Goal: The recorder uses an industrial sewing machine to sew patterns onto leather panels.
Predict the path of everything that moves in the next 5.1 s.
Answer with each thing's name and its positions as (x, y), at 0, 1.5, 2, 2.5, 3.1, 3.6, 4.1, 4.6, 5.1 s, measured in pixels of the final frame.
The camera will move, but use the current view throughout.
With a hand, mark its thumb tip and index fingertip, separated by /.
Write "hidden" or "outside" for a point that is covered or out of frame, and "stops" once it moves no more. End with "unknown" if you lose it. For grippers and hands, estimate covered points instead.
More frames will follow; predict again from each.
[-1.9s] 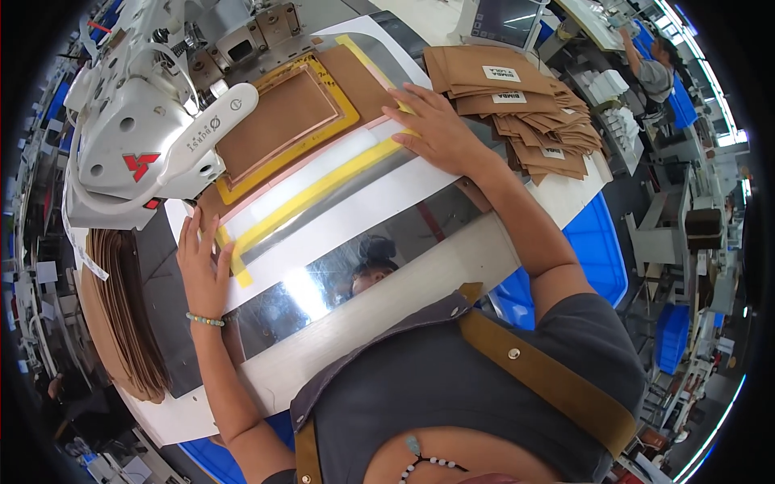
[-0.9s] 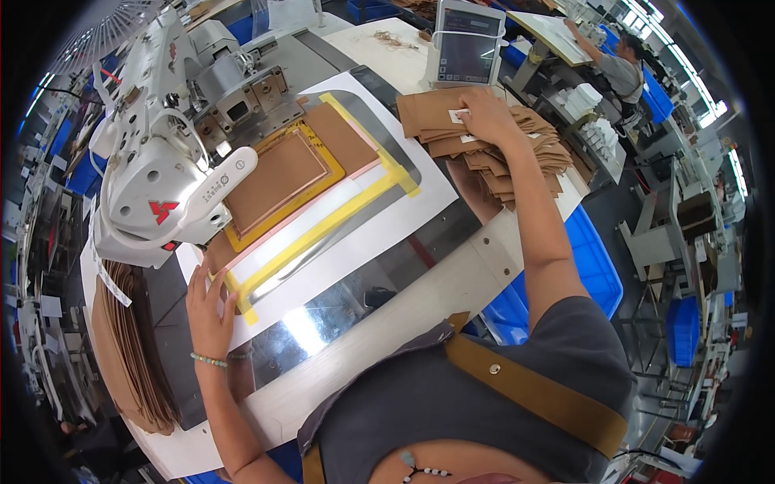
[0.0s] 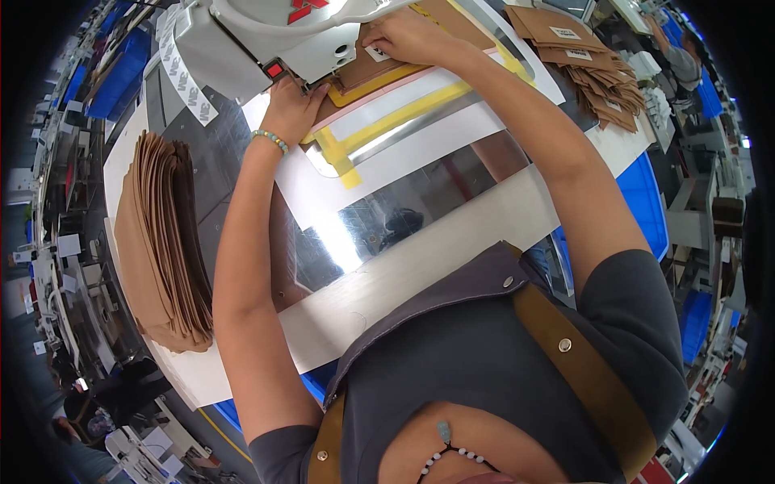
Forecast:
large brown leather panel: (390, 58) (390, 58) (390, 58) (390, 58) (390, 58) (390, 58) (393, 99) (398, 91) (395, 91)
small brown pocket piece with white label: (375, 46) (368, 49) (367, 49) (367, 44) (370, 45) (387, 80) (395, 91) stops
left hand: (323, 84)/(316, 77) (304, 76)/(308, 64) (291, 94)/(292, 71) (295, 80)/(296, 64) (279, 99)/(283, 78) (273, 118)/(272, 111) (337, 135)/(343, 120) (373, 124)/(374, 95) (381, 120)/(373, 91)
right hand: (378, 44)/(369, 43) (356, 84)/(333, 92) (358, 78)/(336, 88) (358, 75)/(340, 83) (347, 70)/(327, 75) (365, 77)/(345, 86) (390, 95)/(373, 96) (461, 69)/(435, 58) (459, 68)/(424, 55)

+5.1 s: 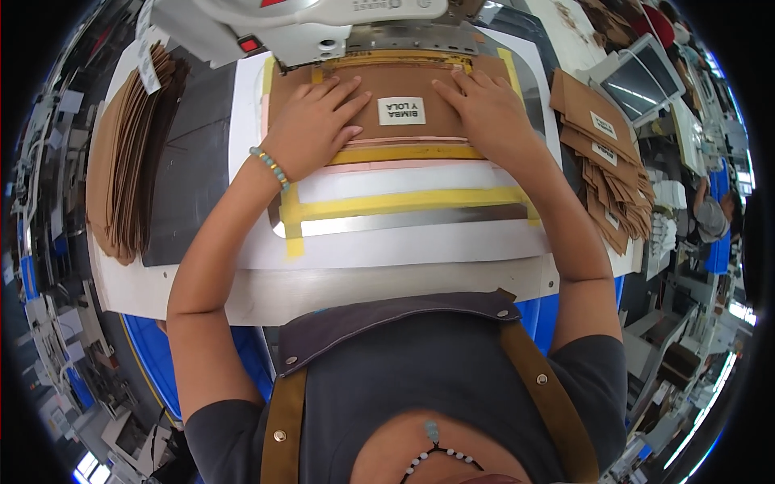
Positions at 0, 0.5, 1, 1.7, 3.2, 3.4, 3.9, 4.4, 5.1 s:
large brown leather panel: (394, 103) (379, 107) (345, 108) (283, 109) (256, 112) (257, 102) (259, 85) (264, 62) (279, 65)
small brown pocket piece with white label: (396, 105) (386, 107) (353, 107) (302, 111) (272, 112) (273, 106) (272, 89) (276, 63) (287, 66)
left hand: (356, 127)/(364, 95) (352, 124)/(355, 91) (327, 124)/(326, 93) (339, 128)/(348, 101) (303, 159)/(323, 131) (305, 155)/(325, 129) (312, 128)/(331, 105) (315, 92)/(324, 77) (207, 94)/(202, 75)
right hand: (468, 109)/(437, 80) (462, 108)/(427, 82) (432, 110)/(400, 82) (379, 107)/(360, 81) (361, 150)/(339, 141) (360, 151)/(341, 141) (361, 134)/(336, 116) (387, 93)/(373, 82) (355, 128)/(336, 119)

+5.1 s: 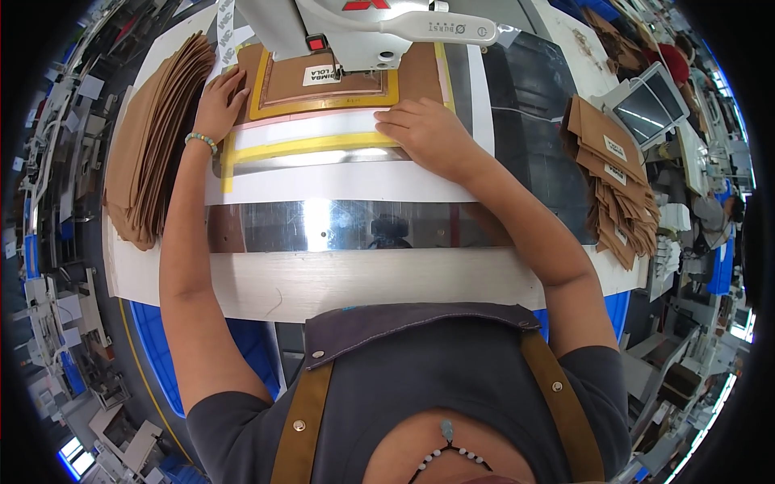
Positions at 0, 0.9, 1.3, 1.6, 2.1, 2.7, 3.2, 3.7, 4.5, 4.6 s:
large brown leather panel: (325, 70) (398, 66) (427, 64) (357, 58) (133, 279) (206, 350) (186, 338) (187, 313) stops
small brown pocket piece with white label: (325, 73) (401, 66) (432, 66) (314, 125) (133, 303) (209, 355) hidden hidden hidden hidden
thin white backing strip: (329, 127) (393, 123) (440, 121) (417, 122) (418, 133) (415, 132) (404, 120) (444, 118) (417, 78) (415, 76)
left hand: (244, 90)/(241, 71) (314, 69)/(300, 53) (340, 67)/(333, 49) (262, 48)/(257, 45) (121, 353)/(113, 347) (224, 396)/(219, 396) (196, 330)/(180, 326) (213, 167)/(219, 147) (367, 138)/(357, 101) (367, 137)/(357, 100)
right hand: (395, 137)/(378, 127) (423, 121)/(425, 121) (464, 119)/(464, 120) (443, 123)/(445, 118) (444, 124)/(446, 118) (441, 119)/(443, 115) (430, 123)/(432, 119) (448, 117)/(449, 113) (439, 85)/(427, 87) (433, 84)/(421, 85)

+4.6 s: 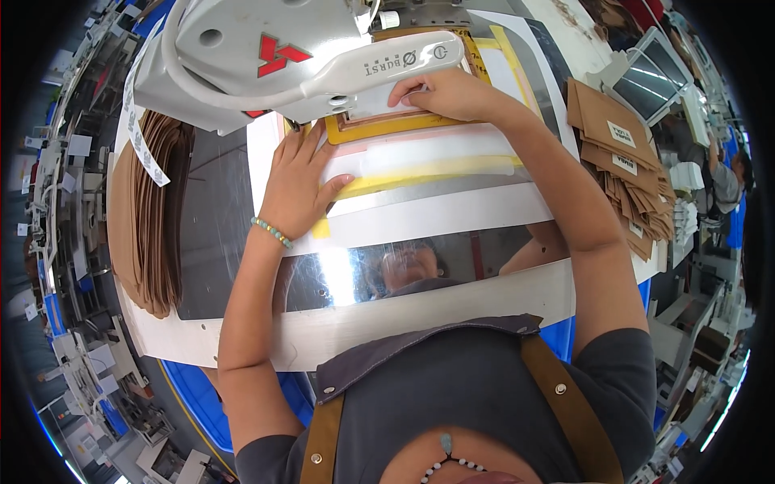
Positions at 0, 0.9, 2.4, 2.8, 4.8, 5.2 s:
large brown leather panel: hidden hidden hidden (136, 228) (226, 182) (232, 175)
thin white backing strip: (385, 102) (410, 90) (379, 102) (406, 98) stops
left hand: (349, 177)/(332, 136) (342, 169)/(327, 134) (348, 166)/(331, 138) (158, 147)/(156, 146) (279, 204)/(279, 186) (210, 260)/(208, 250)
right hand: (408, 104)/(396, 106) (466, 91)/(462, 90) (402, 104)/(369, 106) (485, 81)/(463, 73) (349, 186)/(331, 175) (334, 174)/(328, 171)

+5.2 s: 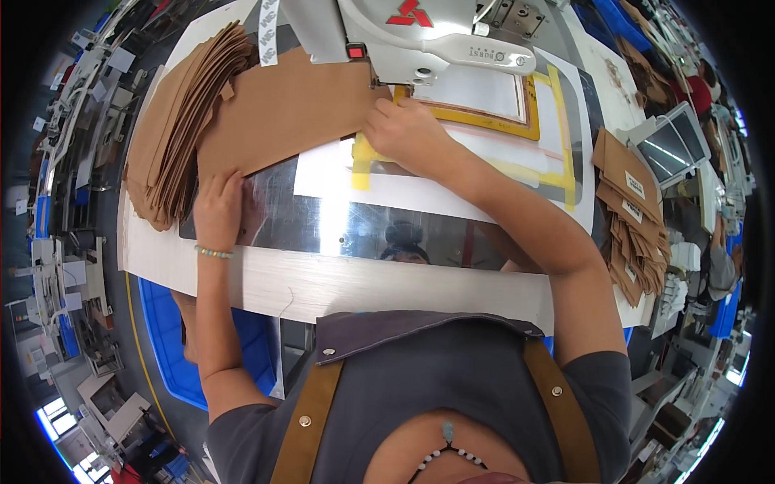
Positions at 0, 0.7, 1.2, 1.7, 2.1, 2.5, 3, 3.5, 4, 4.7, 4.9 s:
large brown leather panel: (291, 111) (389, 95) (500, 95) (514, 97) (503, 96) (464, 95) (469, 92) (550, 114) stops
small brown pocket piece with white label: (627, 175) (627, 175) (627, 175) (627, 175) (627, 175) (627, 175) (627, 175) (627, 178) (609, 168) (470, 77) (451, 84)
left hand: (236, 184)/(237, 175) (279, 138)/(286, 124) (354, 125)/(372, 111) (361, 143)/(373, 111) (353, 132)/(364, 101) (361, 139)/(364, 112) (359, 140)/(361, 113) (345, 133)/(352, 110) (342, 134)/(350, 112) (341, 121)/(355, 93) (348, 109)/(361, 91)
right hand: (384, 142)/(380, 137) (478, 149)/(477, 147) (553, 159)/(549, 149) (545, 174)/(556, 150) (544, 168)/(553, 143) (550, 172)/(553, 147) (550, 171)/(552, 146) (606, 164)/(609, 147) (628, 181)/(629, 180) (490, 76)/(481, 71) (470, 83)/(458, 78)

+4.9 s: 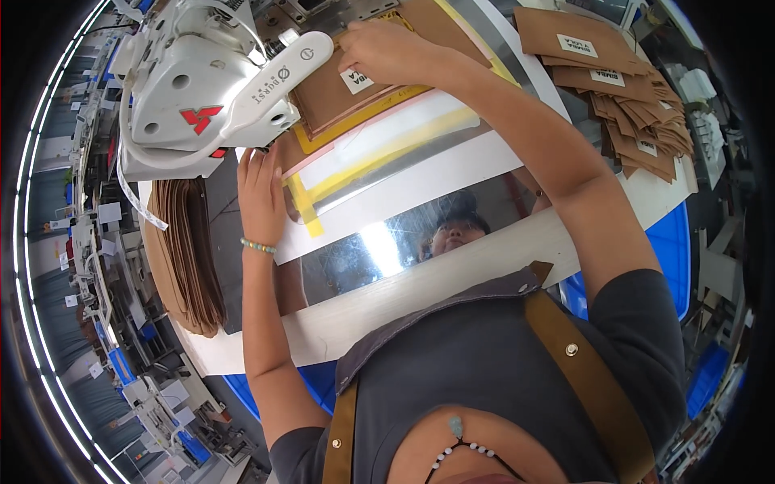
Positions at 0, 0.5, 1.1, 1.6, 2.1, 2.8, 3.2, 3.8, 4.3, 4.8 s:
large brown leather panel: (363, 92) (363, 92) (363, 92) (363, 92) (363, 92) (363, 92) (363, 92) (363, 92) (346, 155) (362, 143)
small brown pocket piece with white label: (351, 75) (340, 83) (346, 83) (353, 72) (361, 69) (356, 67) (361, 89) (380, 120) (388, 122) (387, 122)
left hand: (274, 171)/(273, 149) (284, 128)/(284, 110) (294, 111)/(297, 93) (283, 121)/(290, 103) (286, 116)/(288, 90) (283, 121)/(280, 97) (284, 130)/(283, 111) (262, 172)/(270, 159) (320, 178)/(326, 157) (342, 162)/(342, 133)
right hand: (355, 68)/(344, 72) (349, 75)/(334, 78) (348, 79)/(337, 78) (342, 107)/(317, 122) (337, 110)/(316, 120) (332, 107)/(312, 117) (337, 104)/(320, 114) (343, 125)/(329, 131) (384, 94)/(367, 91) (449, 93)/(421, 81)

